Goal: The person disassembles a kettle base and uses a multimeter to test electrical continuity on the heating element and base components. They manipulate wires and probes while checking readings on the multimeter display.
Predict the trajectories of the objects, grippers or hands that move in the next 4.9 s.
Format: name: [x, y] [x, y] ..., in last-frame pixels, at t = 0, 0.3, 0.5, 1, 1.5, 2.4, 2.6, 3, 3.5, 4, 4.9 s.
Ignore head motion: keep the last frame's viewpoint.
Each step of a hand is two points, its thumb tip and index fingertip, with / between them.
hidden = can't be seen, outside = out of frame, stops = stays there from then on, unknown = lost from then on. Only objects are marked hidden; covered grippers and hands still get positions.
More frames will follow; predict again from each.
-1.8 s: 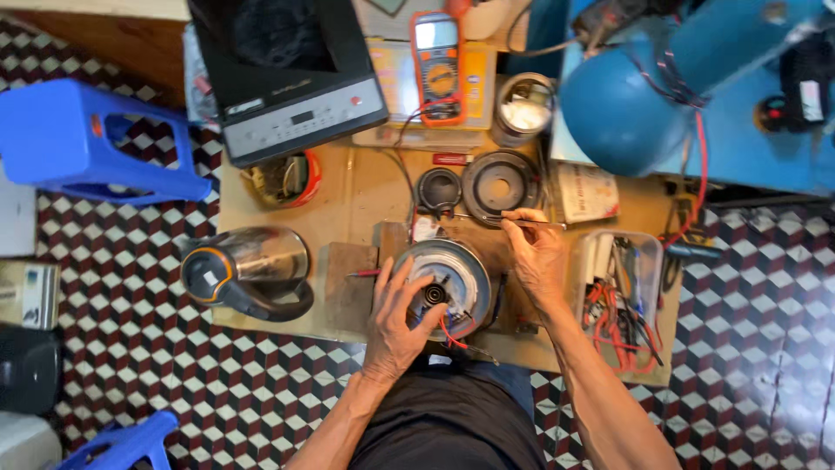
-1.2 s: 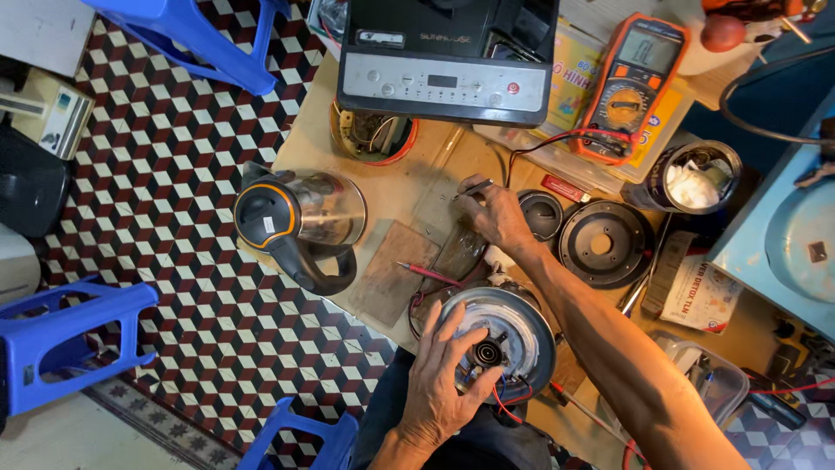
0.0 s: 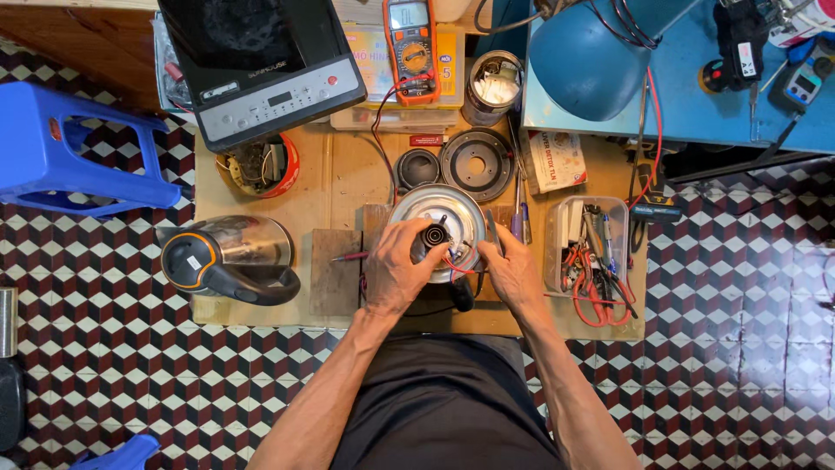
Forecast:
steel kettle body with open base: [438, 235] [442, 243] [440, 242] [438, 242] [440, 239] [458, 262] [461, 272] [460, 288] stops
black round kettle thermostat connector: [434, 235] [435, 234] [436, 232] [431, 226] [411, 212] [448, 188] [465, 182] [488, 170] [497, 179] [504, 178] [513, 178]
metal tweezers: [498, 240] hidden hidden hidden hidden [501, 302] [507, 315] [510, 232] [547, 176] [547, 178] [559, 175]
left hand: [446, 249]/[429, 223] [445, 246]/[430, 222] [445, 246]/[433, 218] [438, 236]/[427, 212] [391, 206]/[410, 212] [422, 194]/[451, 196] [440, 187]/[467, 190] [466, 172]/[486, 175] [475, 179]/[483, 186] [485, 173]/[500, 196] [497, 180]/[503, 178]
right hand: [483, 241]/[479, 229] [484, 242]/[478, 230] [485, 241]/[479, 230] [483, 237]/[477, 229] [485, 237]/[482, 239] [494, 277]/[489, 285] [489, 283]/[485, 291] [509, 250]/[504, 252] [526, 182]/[511, 175] [526, 185]/[519, 179] [534, 182]/[518, 181]

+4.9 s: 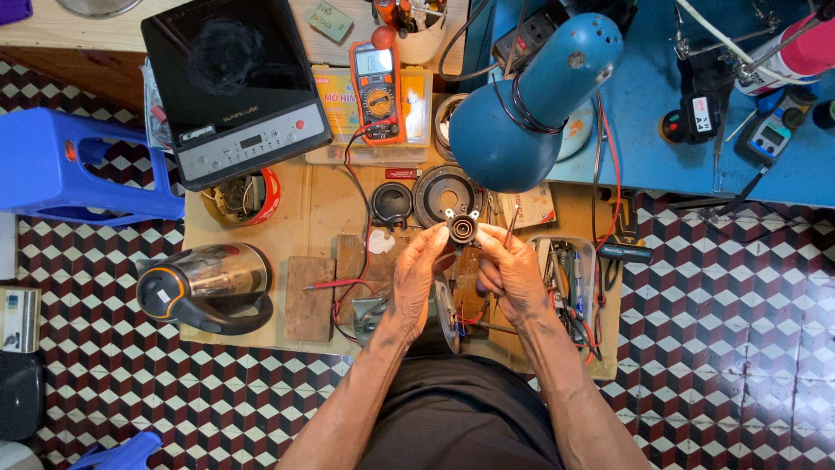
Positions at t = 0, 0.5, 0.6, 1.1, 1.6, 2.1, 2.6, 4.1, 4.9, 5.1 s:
black round kettle thermostat connector: [462, 228] [460, 232] [460, 233] [462, 235] [461, 238] [459, 240] [459, 241] [367, 274] [265, 331] [279, 320]
metal tweezers: [511, 227] [511, 239] [511, 239] [516, 239] [515, 239] [508, 245] [501, 250] [442, 253] stops
left hand: [439, 234]/[454, 227] [447, 238]/[457, 222] [446, 239]/[457, 220] [452, 241]/[458, 218] [461, 247]/[456, 217] [461, 249]/[454, 222] [464, 250]/[456, 213] [353, 272]/[349, 255] [242, 327]/[252, 316] [261, 311]/[276, 303]
right hand: [483, 235]/[471, 230] [480, 243]/[473, 232] [479, 247]/[475, 234] [485, 244]/[482, 231] [490, 242]/[481, 244] [485, 247]/[472, 255] [479, 252]/[465, 264] [499, 334]/[500, 328] [364, 324]/[364, 311] [357, 335]/[363, 328]

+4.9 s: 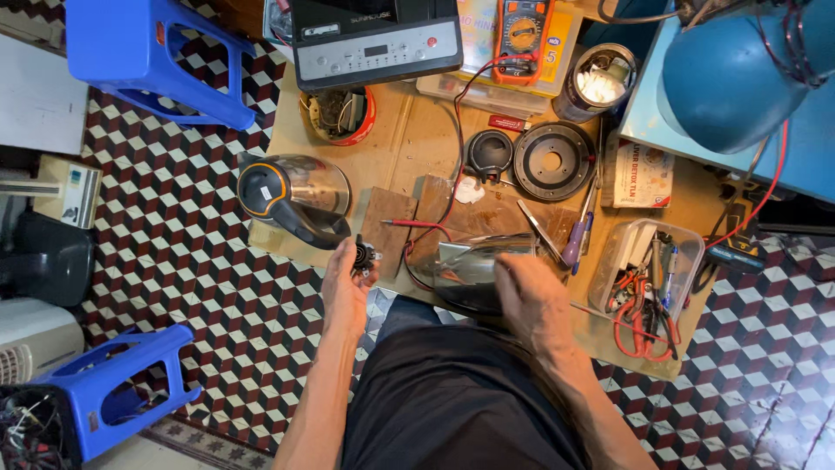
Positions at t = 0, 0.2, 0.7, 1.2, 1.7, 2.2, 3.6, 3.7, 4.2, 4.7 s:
steel kettle body with open base: [480, 272] [480, 272] [482, 266] [640, 248] [689, 249] [727, 240] stops
black round kettle thermostat connector: [364, 257] [374, 251] [425, 273] [571, 234] [478, 256] [394, 234] [490, 198] [516, 209] [561, 219] [567, 223]
red multimeter probe: [406, 223] [406, 223] [406, 223] [406, 223] [406, 223] [406, 223] [561, 251] [574, 253] [587, 261] [580, 256]
black multimeter probe: hidden hidden hidden [544, 268] [544, 268] [544, 268] [567, 259] [581, 260] [602, 262] [595, 256]
left hand: [347, 246]/[351, 238] [363, 236]/[372, 233] [426, 254]/[436, 261] [575, 213]/[584, 216] [476, 235]/[482, 234] [381, 223]/[385, 218] [472, 183]/[491, 189] [500, 193]/[517, 198] [564, 217]/[551, 198] [573, 223]/[562, 201]
right hand: [498, 271]/[502, 258] [486, 280]/[493, 275] [527, 276]/[528, 276] [728, 289]/[716, 284] [799, 258]/[777, 260] [557, 275]/[561, 276] [547, 271]/[551, 242] [565, 269]/[565, 241] [599, 278]/[580, 252] [591, 267]/[573, 260]

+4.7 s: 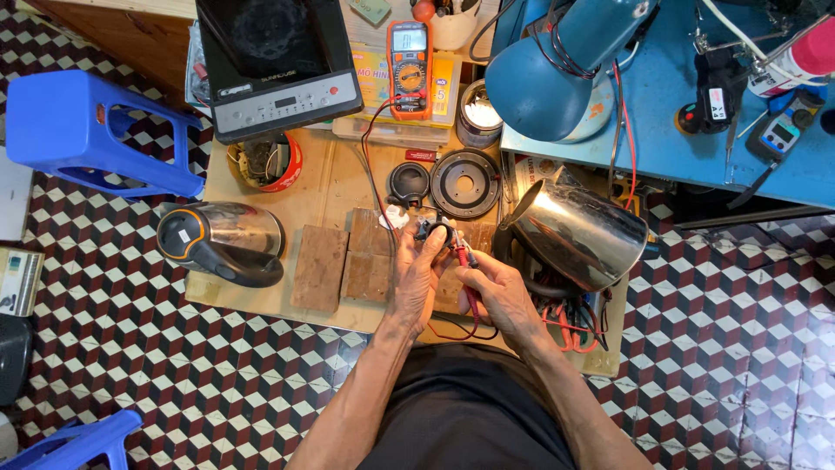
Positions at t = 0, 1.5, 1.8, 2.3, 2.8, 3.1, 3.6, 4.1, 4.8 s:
black round kettle thermostat connector: [437, 235] [433, 241] [436, 246] [436, 246] [432, 244] [432, 247] stops
red multimeter probe: [465, 265] [465, 284] [470, 289] [472, 283] [458, 291] [456, 295] [446, 286] stops
black multimeter probe: [472, 262] [479, 293] [483, 294] [484, 285] [474, 305] [471, 305] [469, 293] stops
left hand: [438, 233]/[432, 218] [438, 254]/[437, 229] [441, 258]/[434, 233] [439, 268]/[433, 224] [434, 257]/[435, 239] [439, 260]/[440, 245] [435, 266]/[439, 255] stops
right hand: [461, 269]/[451, 268] [462, 263]/[450, 278] [461, 268]/[447, 278] [462, 263]/[448, 277] [448, 265]/[438, 279] [447, 267]/[444, 287] [453, 264]/[449, 245] stops

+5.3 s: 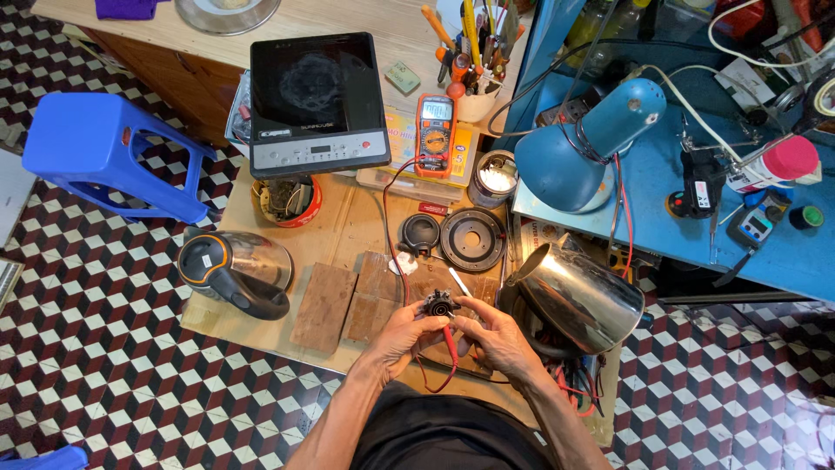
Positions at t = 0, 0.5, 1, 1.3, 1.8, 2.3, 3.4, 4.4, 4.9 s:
black round kettle thermostat connector: [440, 305] [440, 307] [441, 307] [434, 304] [422, 295] [433, 294] [451, 309] stops
red multimeter probe: [450, 341] [451, 344] [451, 342] [443, 342] [423, 329] [428, 328] [453, 344] [456, 344] [464, 350]
black multimeter probe: [475, 347] [475, 350] [476, 350] [488, 346] [498, 368] [528, 353] [506, 320] stops
left hand: [443, 317]/[448, 306] [444, 320]/[448, 310] [445, 320]/[450, 309] [439, 315]/[445, 306] [423, 308]/[433, 297] [434, 305]/[445, 295] [452, 322]/[458, 308] stops
right hand: [460, 319]/[454, 303] [461, 321]/[455, 306] [461, 320]/[456, 304] [479, 315]/[478, 282] [501, 344]/[483, 328] [494, 339]/[491, 324] [475, 315]/[475, 308] [471, 316]/[473, 310] [474, 321]/[473, 315]

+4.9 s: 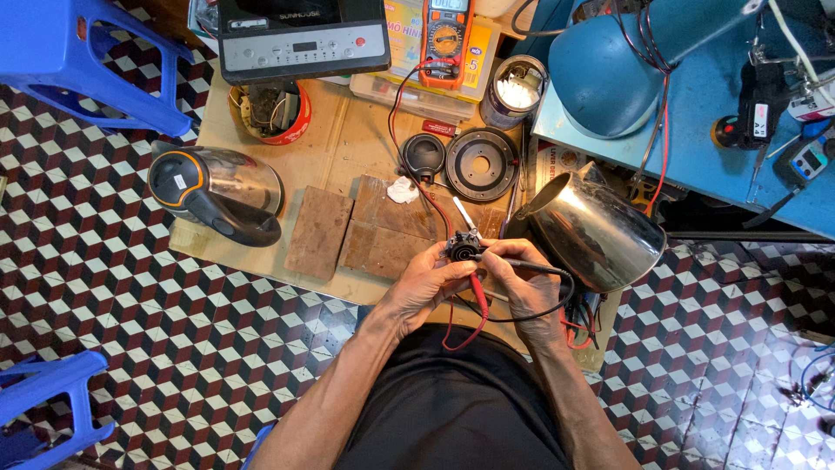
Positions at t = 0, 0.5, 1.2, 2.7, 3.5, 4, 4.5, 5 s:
black round kettle thermostat connector: [465, 248] [465, 249] [469, 248] [496, 244] stops
red multimeter probe: [478, 290] [478, 291] [476, 294] [436, 286] [472, 259] [471, 259] [459, 280] [463, 282]
black multimeter probe: [526, 265] [524, 265] [523, 266] [549, 259] stops
left hand: [470, 264]/[472, 247] [470, 263]/[472, 246] [472, 264]/[473, 246] [441, 257]/[450, 248] [465, 246]/[471, 238] [462, 249]/[469, 242] [472, 257]/[465, 240] [478, 255]/[475, 240]
right hand: [491, 260]/[491, 254] [488, 261]/[489, 254] [490, 261]/[491, 249] [518, 246]/[518, 243] [513, 247]/[512, 240] stops

